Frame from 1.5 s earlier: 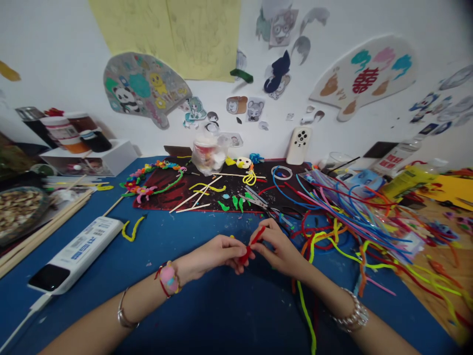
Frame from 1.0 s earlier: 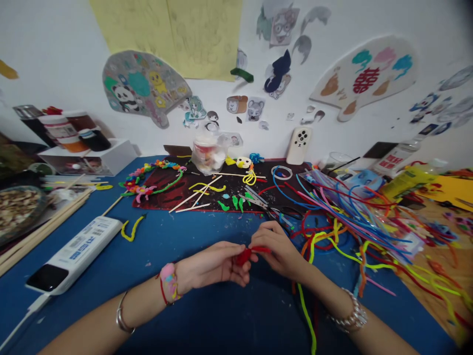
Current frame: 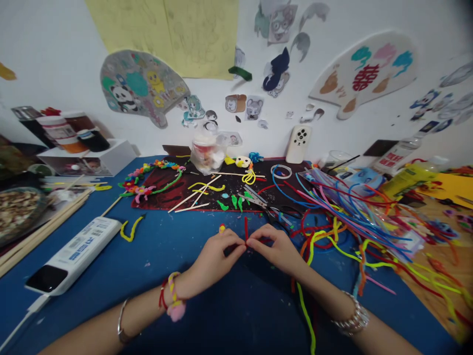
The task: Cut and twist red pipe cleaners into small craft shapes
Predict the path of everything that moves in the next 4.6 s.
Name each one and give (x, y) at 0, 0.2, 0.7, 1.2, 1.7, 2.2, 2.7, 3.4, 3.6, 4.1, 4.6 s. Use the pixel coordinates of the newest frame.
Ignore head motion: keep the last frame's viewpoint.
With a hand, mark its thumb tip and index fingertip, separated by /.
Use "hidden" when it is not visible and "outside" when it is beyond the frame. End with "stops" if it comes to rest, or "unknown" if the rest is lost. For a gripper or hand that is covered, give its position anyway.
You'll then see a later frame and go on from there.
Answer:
left hand: (246, 248)/(248, 251) (248, 246)/(249, 252) (248, 245)/(249, 243) (248, 248)/(248, 244) (246, 242)/(247, 247) (249, 244)/(248, 251) (247, 243)/(246, 253) (247, 247)/(248, 253) (249, 242)/(247, 246) (248, 242)/(249, 250) (248, 246)/(244, 243)
right hand: (249, 241)/(250, 245) (253, 232)/(253, 233) (248, 240)/(249, 245) (247, 246)/(248, 242) (246, 252)/(249, 242) (247, 252)/(249, 242) (249, 250)/(250, 240) (247, 252)/(248, 244) (245, 252)/(247, 243) (246, 248)/(247, 246) (247, 249)/(245, 243)

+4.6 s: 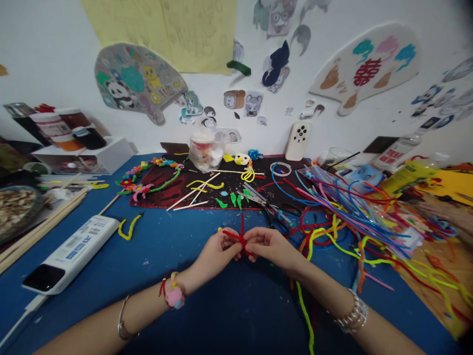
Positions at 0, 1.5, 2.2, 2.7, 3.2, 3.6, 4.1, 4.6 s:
left hand: (246, 244)/(242, 241) (242, 250)/(244, 241) (248, 251)/(246, 250) (249, 253)/(247, 258) (246, 248)/(245, 249) (246, 248)/(245, 251) (242, 246)/(244, 249) (248, 246)/(248, 254)
right hand: (245, 247)/(243, 241) (245, 249)/(246, 248) (244, 244)/(247, 251) (246, 248)/(249, 254) (245, 242)/(247, 250) (244, 244)/(246, 251) (243, 246)/(244, 252) (246, 237)/(248, 243)

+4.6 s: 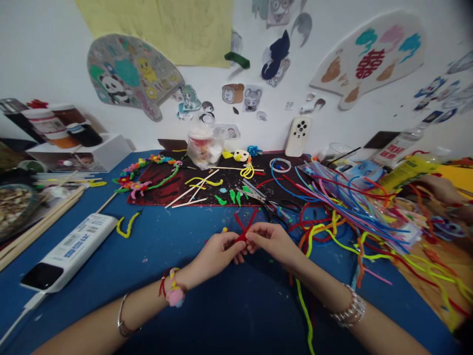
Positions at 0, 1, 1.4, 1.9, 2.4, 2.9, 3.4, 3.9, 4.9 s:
short twisted red pipe cleaner: (243, 236) (246, 233) (248, 240) (246, 237) (248, 237) (252, 229) (248, 231) (247, 233) (246, 236)
left hand: (247, 243)/(247, 251) (243, 239)/(241, 257) (249, 254)/(252, 263) (245, 240)/(245, 259) (246, 247)/(242, 264) (243, 247)/(237, 267) (230, 230)/(232, 247) (244, 240)/(244, 243) (241, 238)/(240, 246)
right hand: (245, 234)/(247, 240) (246, 233)/(246, 231) (249, 234)/(250, 242) (245, 235)/(246, 237) (247, 235)/(247, 240) (252, 224)/(252, 232) (249, 224)/(250, 231) (246, 229)/(249, 233) (246, 232)/(248, 235)

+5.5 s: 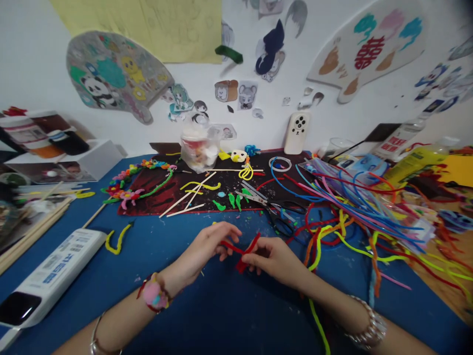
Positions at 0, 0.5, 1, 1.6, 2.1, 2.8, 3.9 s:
left hand: (232, 229)/(240, 235) (244, 253)/(242, 255) (249, 249)/(254, 255) (248, 249)/(249, 259) (247, 251)/(249, 265) (247, 251)/(252, 266) (248, 259)/(247, 279)
right hand: (242, 256)/(248, 262) (245, 252)/(250, 257) (248, 245)/(250, 250) (257, 248)/(243, 241) (254, 246)/(251, 251) (247, 255)/(250, 251) (249, 246)/(248, 250)

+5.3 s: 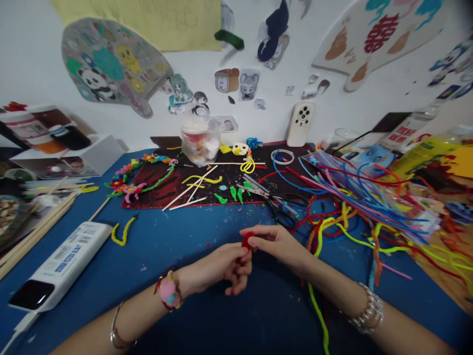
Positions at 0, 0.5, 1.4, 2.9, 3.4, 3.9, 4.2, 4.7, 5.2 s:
short twisted red pipe cleaner: (247, 241) (251, 237) (249, 252) (247, 234) (258, 263) (249, 260) (246, 250) (244, 249) (246, 245)
left hand: (251, 248)/(246, 264) (251, 244)/(251, 258) (246, 252)/(245, 263) (244, 235)/(242, 252) (253, 265)/(244, 280) (244, 263)/(244, 268) (247, 245)/(240, 263) (246, 242)/(242, 260) (244, 248)/(244, 257)
right hand: (249, 241)/(240, 235) (249, 236)/(247, 250) (251, 254)/(257, 267) (253, 238)/(253, 242) (256, 263)/(256, 264) (251, 253)/(251, 260) (254, 246)/(249, 250) (254, 247)/(250, 251) (247, 249)/(245, 245)

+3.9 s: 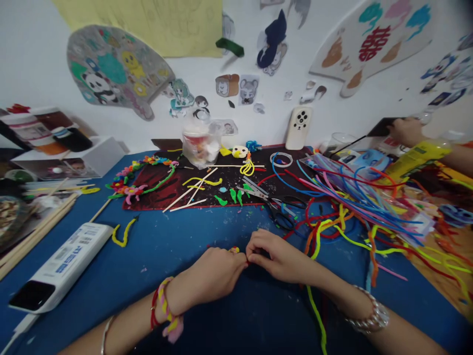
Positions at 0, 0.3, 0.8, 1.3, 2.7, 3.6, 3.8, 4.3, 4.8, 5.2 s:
short twisted red pipe cleaner: (248, 261) (246, 251) (244, 250) (246, 246) (246, 244) (248, 250) (248, 247) (249, 255) (249, 249) (249, 256)
left hand: (243, 264)/(244, 269) (247, 246)/(240, 263) (246, 243)/(242, 260) (244, 249)/(243, 258) (247, 243)/(243, 247) (246, 245)/(245, 251) (247, 249)/(247, 240) (247, 260)/(246, 257) (246, 245)/(247, 247) (249, 254)/(244, 259)
right hand: (251, 254)/(251, 261) (253, 247)/(249, 251) (254, 248)/(250, 252) (247, 250)/(245, 246) (251, 245)/(250, 255) (253, 251)/(252, 265) (254, 248)/(250, 264) (255, 256)/(252, 272) (254, 252)/(253, 265) (258, 255)/(248, 255)

